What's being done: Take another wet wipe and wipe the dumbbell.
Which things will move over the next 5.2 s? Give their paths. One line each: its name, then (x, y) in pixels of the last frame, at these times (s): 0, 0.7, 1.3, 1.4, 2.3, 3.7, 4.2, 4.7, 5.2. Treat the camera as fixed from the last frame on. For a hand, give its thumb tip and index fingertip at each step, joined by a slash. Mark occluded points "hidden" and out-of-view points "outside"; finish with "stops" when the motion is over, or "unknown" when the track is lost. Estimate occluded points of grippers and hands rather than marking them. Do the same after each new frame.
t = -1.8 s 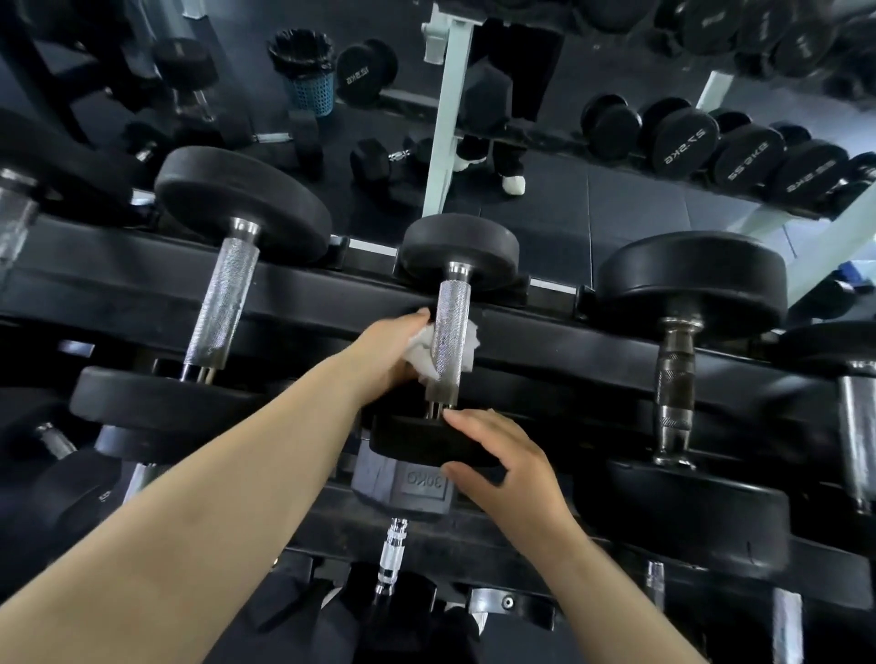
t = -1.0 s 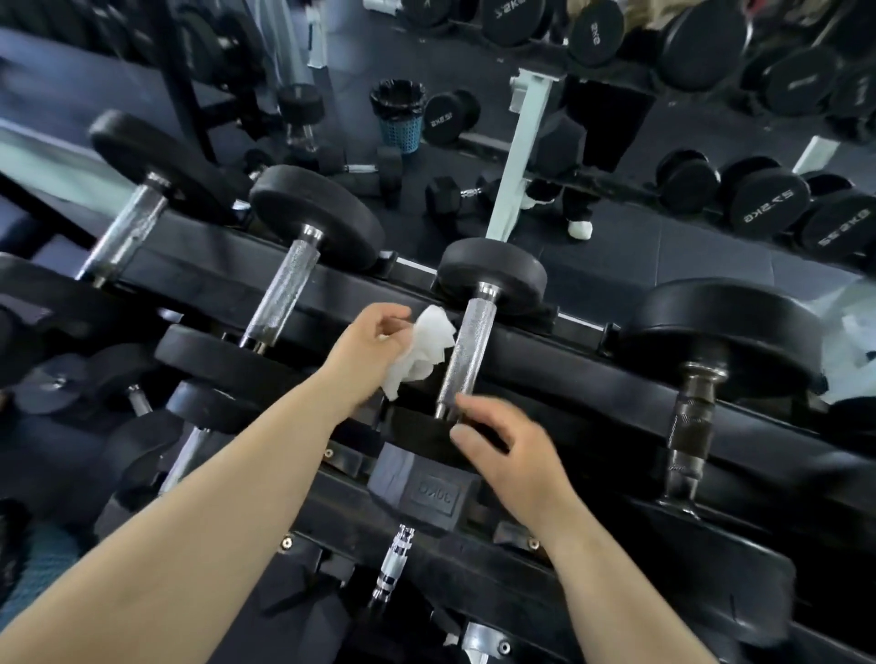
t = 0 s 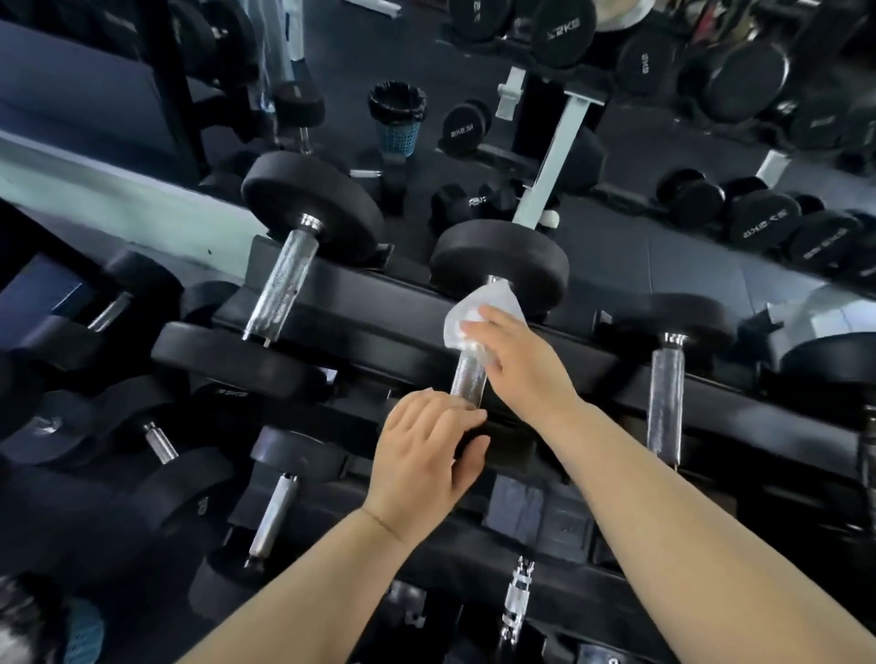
white wet wipe: (479, 314) (463, 344) (464, 342) (468, 376) (496, 336) (466, 323) (460, 358) (408, 333) (476, 312)
left hand: (484, 416)/(478, 407) (480, 419)/(475, 405) (482, 421)/(473, 405) (484, 422)/(474, 405) (483, 419)/(474, 403) (481, 417)/(474, 403) (463, 395)/(454, 370) (392, 335)/(387, 351) (485, 330)/(477, 329)
right hand: (481, 332)/(460, 308) (496, 371)/(468, 373) (496, 383)/(465, 378) (501, 409)/(476, 413) (486, 351)/(474, 342) (472, 354)/(466, 358) (451, 372)/(466, 396) (472, 433)/(475, 370) (467, 447)/(469, 394)

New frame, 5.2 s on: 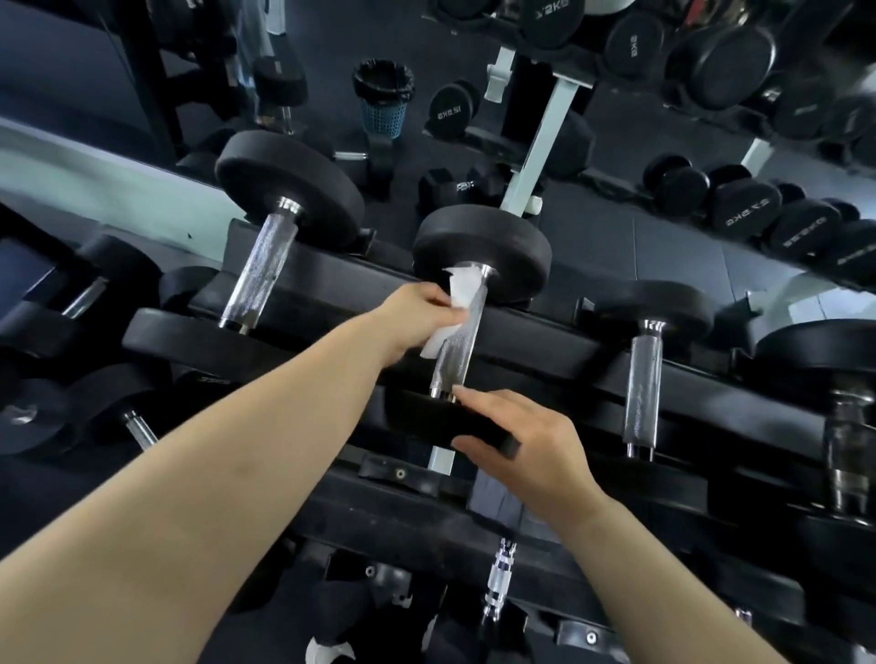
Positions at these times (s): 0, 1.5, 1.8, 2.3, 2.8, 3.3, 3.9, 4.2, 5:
white wet wipe: (458, 298) (452, 342) (431, 378) (425, 353) (355, 470) (187, 417) (292, 222) (254, 247) (242, 257)
left hand: (468, 317)/(460, 315) (449, 305)/(453, 315) (471, 347)/(443, 350) (433, 296)/(434, 309) (319, 392)/(374, 414) (198, 355)/(180, 385) (201, 338)/(207, 314) (183, 318)/(208, 305) (187, 325)/(205, 305)
right hand: (447, 432)/(450, 380) (450, 441)/(454, 384) (449, 442)/(452, 386) (468, 411)/(463, 380) (368, 411)/(371, 420) (170, 360)/(158, 376) (304, 224)/(301, 208) (254, 266)/(227, 250) (258, 274)/(238, 279)

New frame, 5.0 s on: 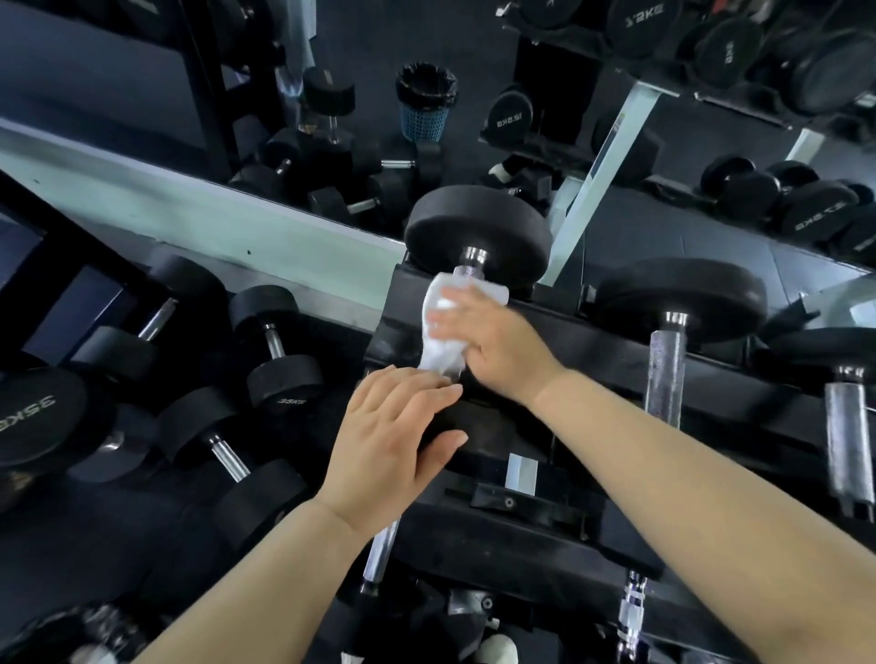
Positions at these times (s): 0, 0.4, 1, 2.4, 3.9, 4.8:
white wet wipe: (443, 315) (448, 317) (477, 322) (482, 348) (458, 284) (390, 292)
left hand: (466, 411)/(455, 380) (468, 413)/(454, 381) (472, 407)/(451, 379) (472, 416)/(439, 383) (465, 421)/(439, 382) (367, 282)/(359, 288)
right hand: (468, 334)/(433, 335) (479, 332)/(437, 319) (467, 271)/(461, 296) (492, 315)/(496, 325) (449, 325)/(441, 326) (463, 387)/(450, 346)

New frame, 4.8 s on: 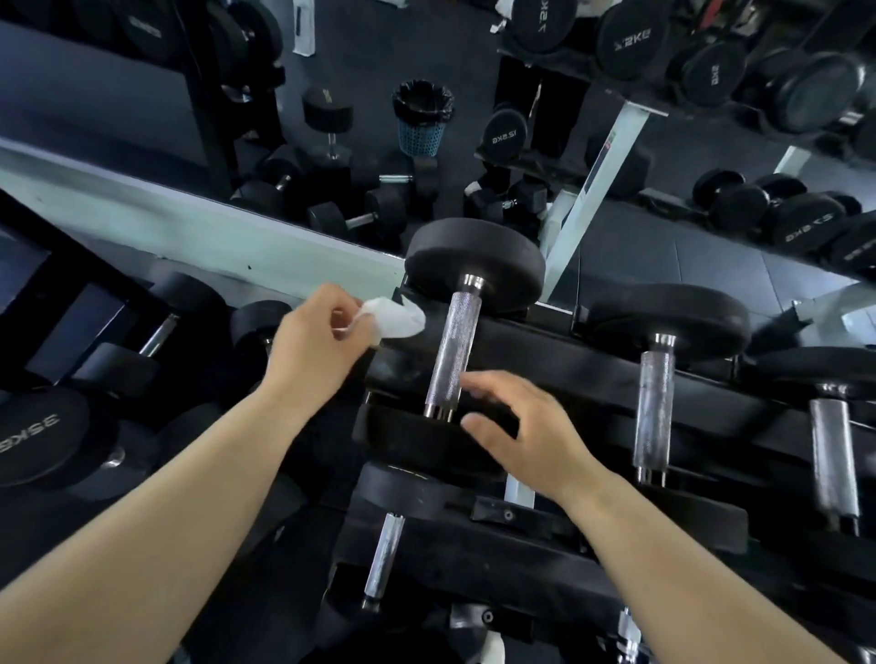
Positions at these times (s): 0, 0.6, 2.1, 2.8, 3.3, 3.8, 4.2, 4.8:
white wet wipe: (389, 320) (434, 345) (448, 353) (419, 361) (482, 339) (443, 330) (452, 342) (427, 383)
left hand: (367, 311)/(360, 318) (443, 344)/(451, 340) (443, 331)/(467, 327) (424, 334)/(432, 336) (465, 366)/(462, 370) (436, 300)/(450, 312) (447, 314)/(461, 317) (440, 349)/(451, 359)
right hand: (459, 414)/(447, 371) (437, 439)/(439, 410) (452, 429)/(451, 415) (452, 427)/(450, 415) (448, 428)/(451, 413) (448, 438)/(451, 416) (460, 425)/(451, 416) (458, 424)/(451, 416)

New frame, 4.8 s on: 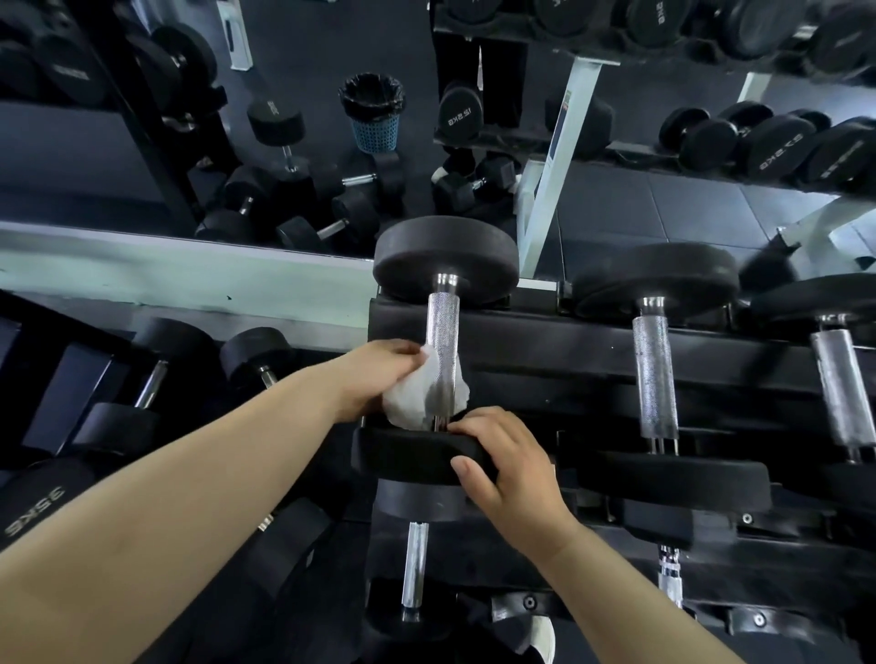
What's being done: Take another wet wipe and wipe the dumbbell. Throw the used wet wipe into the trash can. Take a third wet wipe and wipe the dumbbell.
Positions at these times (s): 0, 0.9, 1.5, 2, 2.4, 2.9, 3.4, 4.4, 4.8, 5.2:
white wet wipe: (419, 393) (351, 381) outside outside outside outside outside hidden hidden hidden
left hand: (426, 356)/(438, 363) (278, 308)/(388, 332) outside outside outside outside outside outside outside outside
right hand: (453, 437)/(446, 426) (405, 436)/(414, 420) outside outside outside outside outside outside outside unknown

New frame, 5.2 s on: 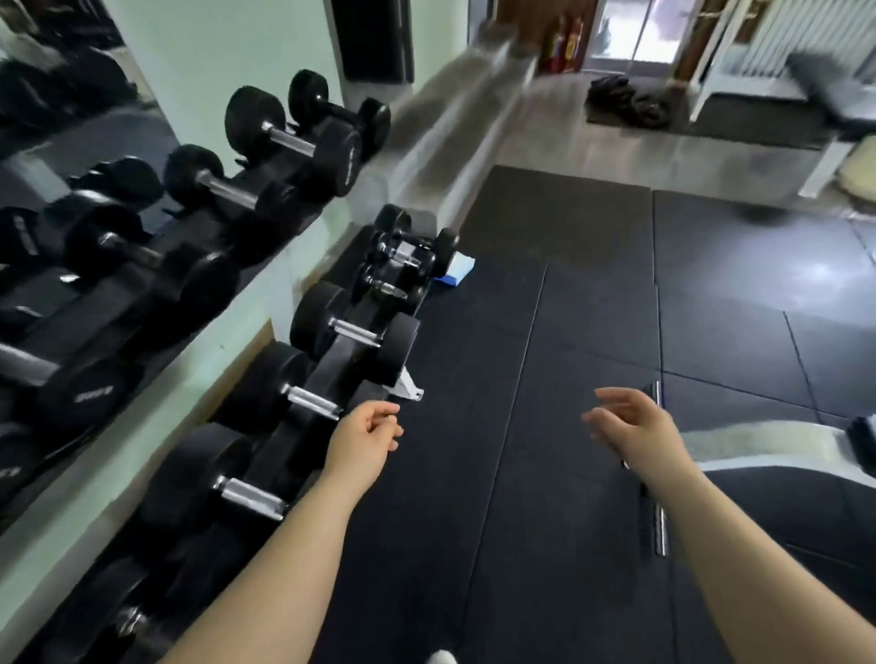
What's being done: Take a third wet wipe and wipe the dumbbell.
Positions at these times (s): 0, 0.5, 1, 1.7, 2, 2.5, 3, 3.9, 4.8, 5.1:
white wet wipe: hidden hidden hidden hidden hidden (454, 251) (453, 234) (471, 109) (432, 119) (410, 139)
left hand: (388, 419)/(402, 410) (484, 197)/(490, 193) (461, 151)/(464, 151) (455, 243)/(453, 244) (450, 263)/(443, 260) (456, 270)/(448, 268) (454, 270)/(448, 269) (484, 121)/(480, 119) (412, 119)/(418, 112) (385, 127)/(391, 121)
right hand: (590, 410)/(589, 394) (597, 163)/(597, 156) (519, 120)/(517, 118) (471, 231)/(466, 232) (455, 259)/(449, 258) (455, 249)/(458, 246) (452, 229)/(452, 229) (475, 96)/(466, 109) (433, 121)/(431, 116) (417, 138)/(419, 143)

